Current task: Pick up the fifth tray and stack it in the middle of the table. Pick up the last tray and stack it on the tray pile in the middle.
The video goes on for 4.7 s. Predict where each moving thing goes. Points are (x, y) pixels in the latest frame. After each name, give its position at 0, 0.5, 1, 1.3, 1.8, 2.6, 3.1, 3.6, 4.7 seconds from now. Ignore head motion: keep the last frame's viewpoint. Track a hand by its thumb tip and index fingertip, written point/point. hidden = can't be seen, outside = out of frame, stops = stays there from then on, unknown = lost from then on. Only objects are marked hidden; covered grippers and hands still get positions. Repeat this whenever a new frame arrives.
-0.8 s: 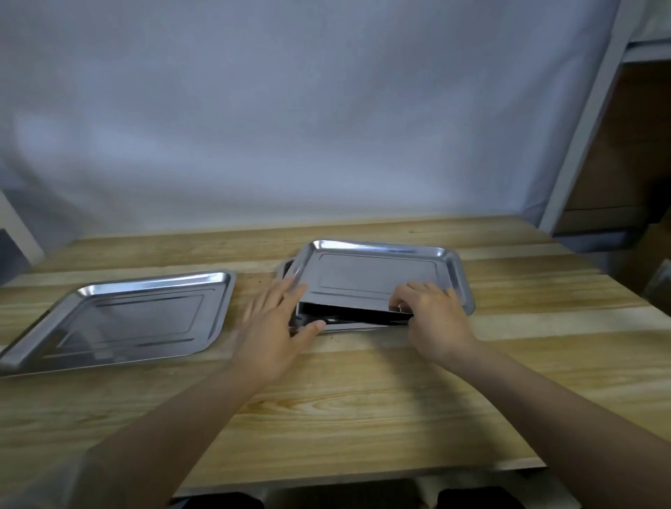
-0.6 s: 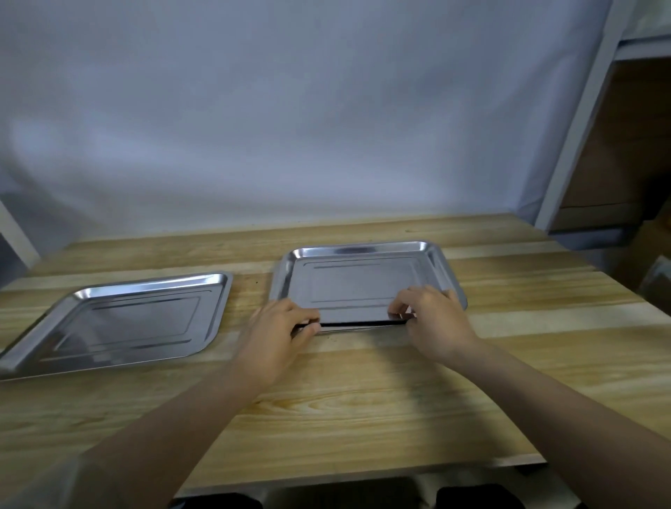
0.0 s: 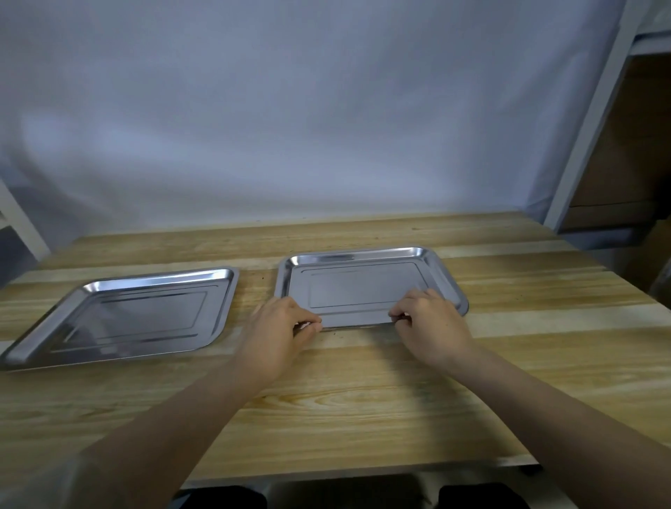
stainless steel tray: (134, 316) (134, 316) (125, 318) (122, 316) (131, 302) (292, 256) (365, 266) (364, 286) (365, 279)
left hand: (321, 320)/(324, 313) (234, 303)/(213, 290) (156, 327)/(143, 332) (153, 343)/(148, 334) (169, 325)/(174, 321) (262, 280)/(261, 279) (270, 289)/(266, 284) (277, 295)/(256, 289) (276, 297)/(274, 291)
right hand: (400, 312)/(388, 311) (357, 311)/(348, 305) (310, 318)/(298, 315) (295, 319)/(283, 319) (291, 315)/(278, 315) (377, 283)/(369, 275) (456, 275)/(452, 263) (453, 284)/(462, 276) (459, 285)/(454, 282)

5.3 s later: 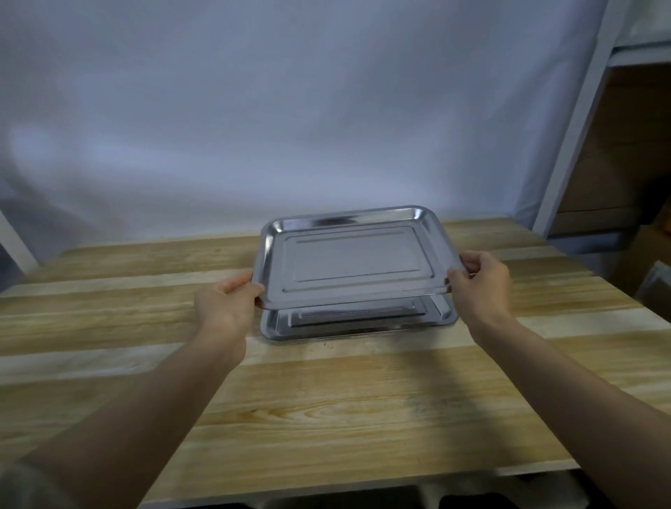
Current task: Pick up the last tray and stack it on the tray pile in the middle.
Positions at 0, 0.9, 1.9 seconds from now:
stainless steel tray: (354, 257) (355, 295) (338, 253)
left hand: (258, 285)/(250, 274) (313, 338)/(310, 306) (298, 280)/(294, 287)
right hand: (456, 268)/(458, 255) (379, 339)/(375, 319) (366, 276)/(364, 278)

